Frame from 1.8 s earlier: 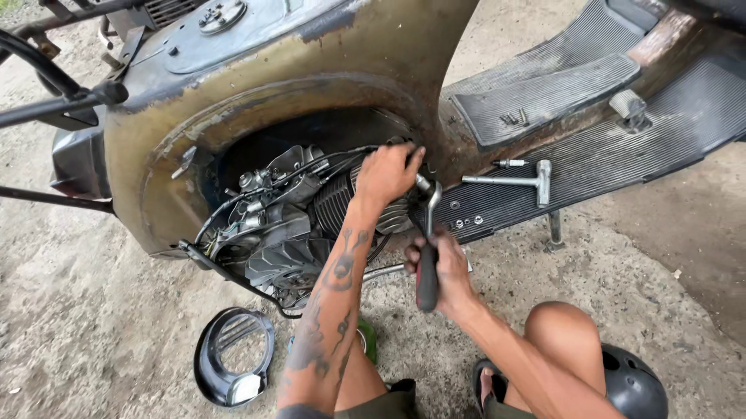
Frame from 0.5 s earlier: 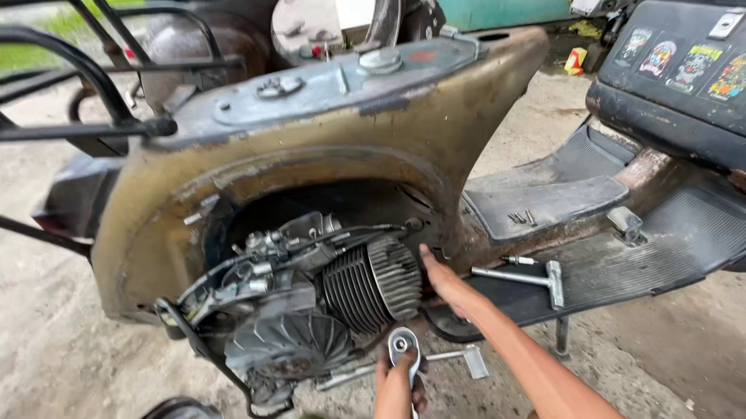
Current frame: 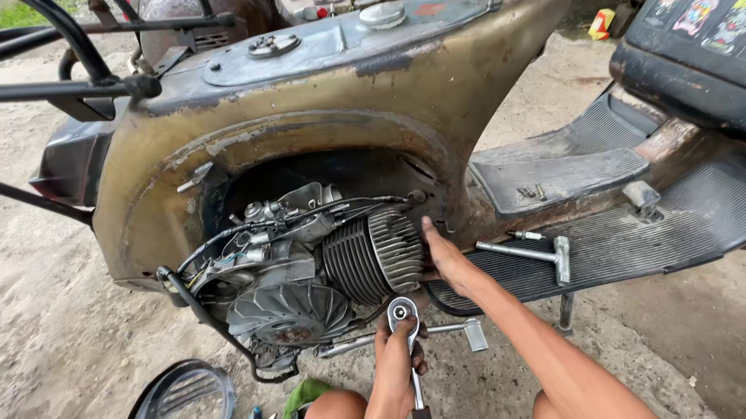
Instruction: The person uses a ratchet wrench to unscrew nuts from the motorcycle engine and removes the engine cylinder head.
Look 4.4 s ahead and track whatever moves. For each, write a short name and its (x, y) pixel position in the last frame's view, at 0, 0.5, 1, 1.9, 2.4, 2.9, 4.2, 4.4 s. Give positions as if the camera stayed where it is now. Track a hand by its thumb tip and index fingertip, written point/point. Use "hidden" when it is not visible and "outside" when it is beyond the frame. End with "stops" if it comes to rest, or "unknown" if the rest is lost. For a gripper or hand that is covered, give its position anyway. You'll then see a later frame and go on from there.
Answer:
chrome socket: (400, 312) (397, 321) (410, 323) (422, 329) (428, 334) (434, 337) stops
left hand: (412, 322)/(409, 313) (407, 326)/(401, 325) (416, 332)/(411, 325) (422, 335)/(414, 323) (425, 340)/(424, 330) (427, 343)/(427, 330) (432, 346)/(407, 330) (431, 346)/(406, 330)
right hand: (426, 217)/(403, 240) (420, 224)/(421, 225) (428, 220)/(419, 228) (430, 220)/(404, 234) (422, 227)/(420, 228) (426, 225)/(411, 229) (425, 222)/(417, 228) (426, 222)/(411, 233)

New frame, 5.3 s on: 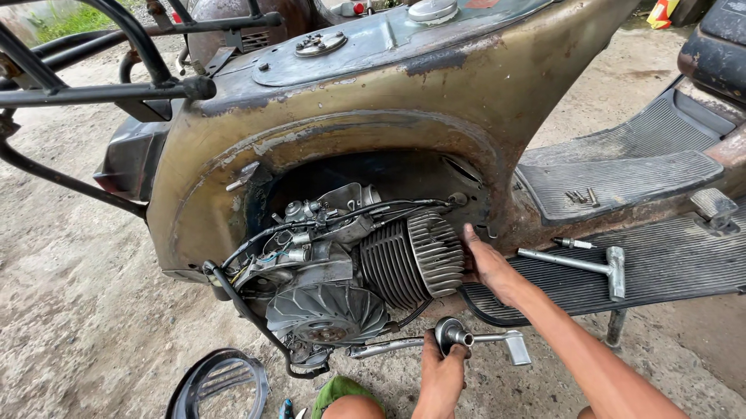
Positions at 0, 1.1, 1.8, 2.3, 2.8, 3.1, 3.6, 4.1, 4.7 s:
ratchet wrench with red and black handle: (446, 382) (448, 382) (446, 382) (444, 385) (445, 387) (451, 392) (456, 389) (460, 385) (462, 385)
chrome socket: (464, 339) (470, 342) (465, 339) (456, 334) (457, 335) (455, 332) (449, 327) (449, 322) (451, 321)
left hand: (459, 346)/(455, 333) (467, 350)/(433, 332) (463, 345)/(456, 330) (456, 345)/(449, 337) (455, 347)/(446, 339) (455, 348)/(445, 340) (454, 344)/(446, 333) (440, 331)/(443, 331) (432, 330)/(444, 333)

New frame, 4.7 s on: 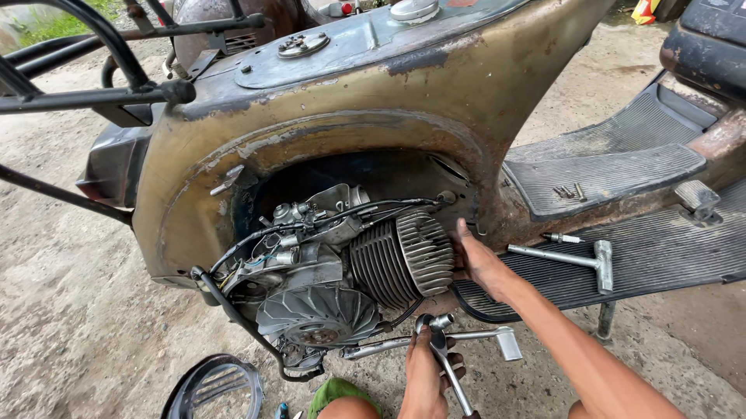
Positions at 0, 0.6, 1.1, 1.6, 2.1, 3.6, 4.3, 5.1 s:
ratchet wrench with red and black handle: (455, 383) (454, 383) (459, 380) (442, 392) (444, 393) (443, 395) (446, 393) (438, 400)
right hand: (460, 220)/(449, 228) (462, 222)/(458, 228) (463, 223)/(441, 233) (463, 224)/(435, 239) (460, 224)/(447, 232) (456, 227)/(439, 233) (460, 223)/(439, 236) (454, 244)/(447, 231)

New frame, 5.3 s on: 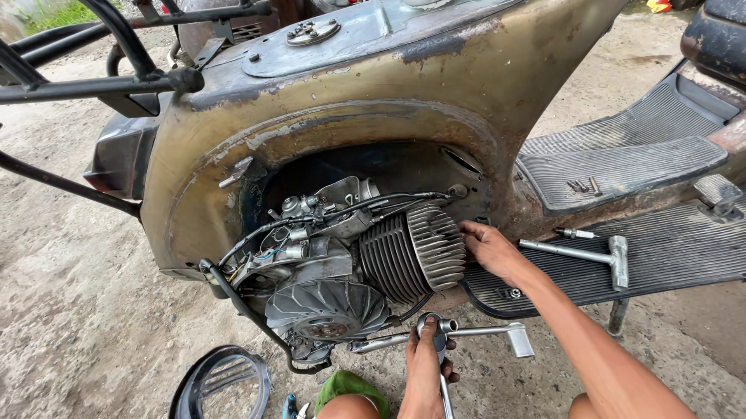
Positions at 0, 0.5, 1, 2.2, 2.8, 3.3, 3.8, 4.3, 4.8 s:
ratchet wrench with red and black handle: (444, 391) (444, 388) (446, 390) (445, 390) (449, 389) (450, 389) (450, 390) (456, 390) (461, 392)
chrome socket: (448, 325) (449, 324) (450, 324) (453, 327) (457, 327) (459, 327) (459, 329) (464, 327) (470, 327)
left hand: (429, 319)/(433, 322) (429, 317)/(426, 322) (432, 317)/(425, 321) (433, 318)/(434, 323) (437, 318)/(435, 321) (439, 319)/(438, 321) (439, 320)/(442, 323) (444, 317)/(438, 319) (451, 319)/(447, 321)
right hand: (463, 236)/(448, 239) (466, 236)/(460, 224) (463, 231)/(454, 228) (464, 235)/(453, 225) (467, 235)/(453, 231) (467, 228)/(452, 232) (460, 217)/(463, 248) (465, 218)/(463, 224) (466, 217)/(461, 221)

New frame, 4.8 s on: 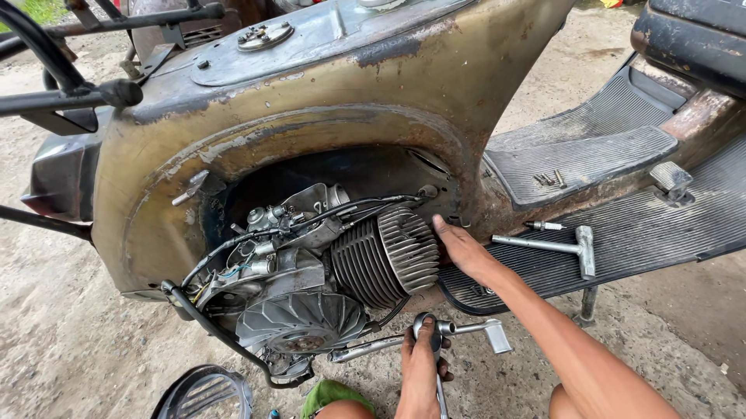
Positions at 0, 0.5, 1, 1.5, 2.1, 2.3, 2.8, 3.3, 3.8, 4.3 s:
ratchet wrench with red and black handle: (441, 393) (443, 392) (441, 394) (435, 398) (442, 400) (443, 407) (453, 409) (467, 410) (464, 410) (457, 407)
chrome socket: (446, 327) (450, 328) (449, 330) (443, 334) (451, 334) (451, 337) (465, 340) (479, 342) (477, 344) (464, 337)
small silver nut: hidden hidden hidden hidden (437, 230) (455, 232) (529, 283) (528, 286) stops
left hand: (427, 321)/(424, 322) (430, 321)/(427, 322) (429, 322)/(429, 326) (424, 326)/(423, 328) (432, 327)/(431, 328) (431, 331)/(436, 334) (446, 329)/(446, 338) (460, 327)/(461, 338) (459, 330)/(458, 341) (445, 328)/(444, 333)
right hand: (435, 218)/(432, 221) (435, 224)/(457, 250) (433, 234)/(428, 245) (431, 237)/(431, 243) (445, 236)/(442, 237) (461, 236)/(459, 241) (532, 279)/(537, 285) (533, 289)/(536, 287) (530, 289)/(529, 287) (533, 277)/(535, 275)

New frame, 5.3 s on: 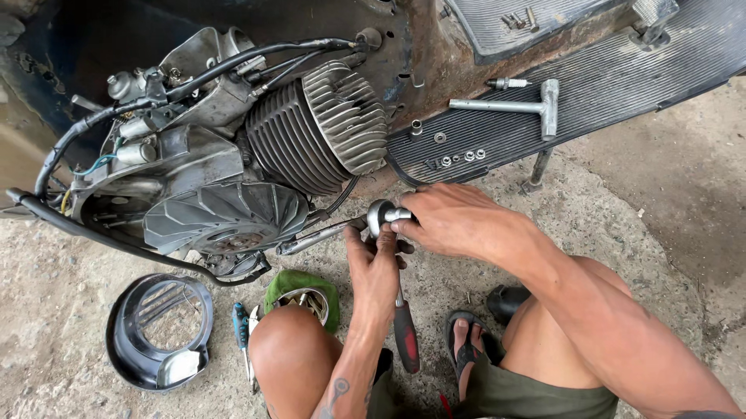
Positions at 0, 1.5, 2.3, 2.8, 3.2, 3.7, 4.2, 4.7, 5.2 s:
ratchet wrench with red and black handle: (397, 291) (390, 284) (420, 309) (422, 324) (407, 312) (402, 319) (410, 324) (399, 322) (391, 318)
chrome socket: (400, 214) (384, 204) (405, 251) (407, 274) (408, 272) (422, 272) (430, 272) (439, 259) (428, 255)
chrome socket: (416, 127) (413, 154) (423, 234) (426, 261) stops
left hand: (386, 226)/(378, 221) (368, 216)/(363, 214) (398, 259)/(394, 259) (403, 285)/(402, 284) (402, 282)/(399, 278) (413, 284)/(406, 277) (422, 286)/(416, 281) (412, 287)/(403, 282) (386, 282)/(383, 280)
right hand: (400, 220)/(407, 216) (411, 158)/(429, 157) (439, 274)/(452, 267) (426, 271)/(429, 262) (409, 283)/(411, 273) (418, 283)/(421, 277) (427, 280)/(432, 276) (437, 269)/(443, 260) (411, 298)/(423, 277)

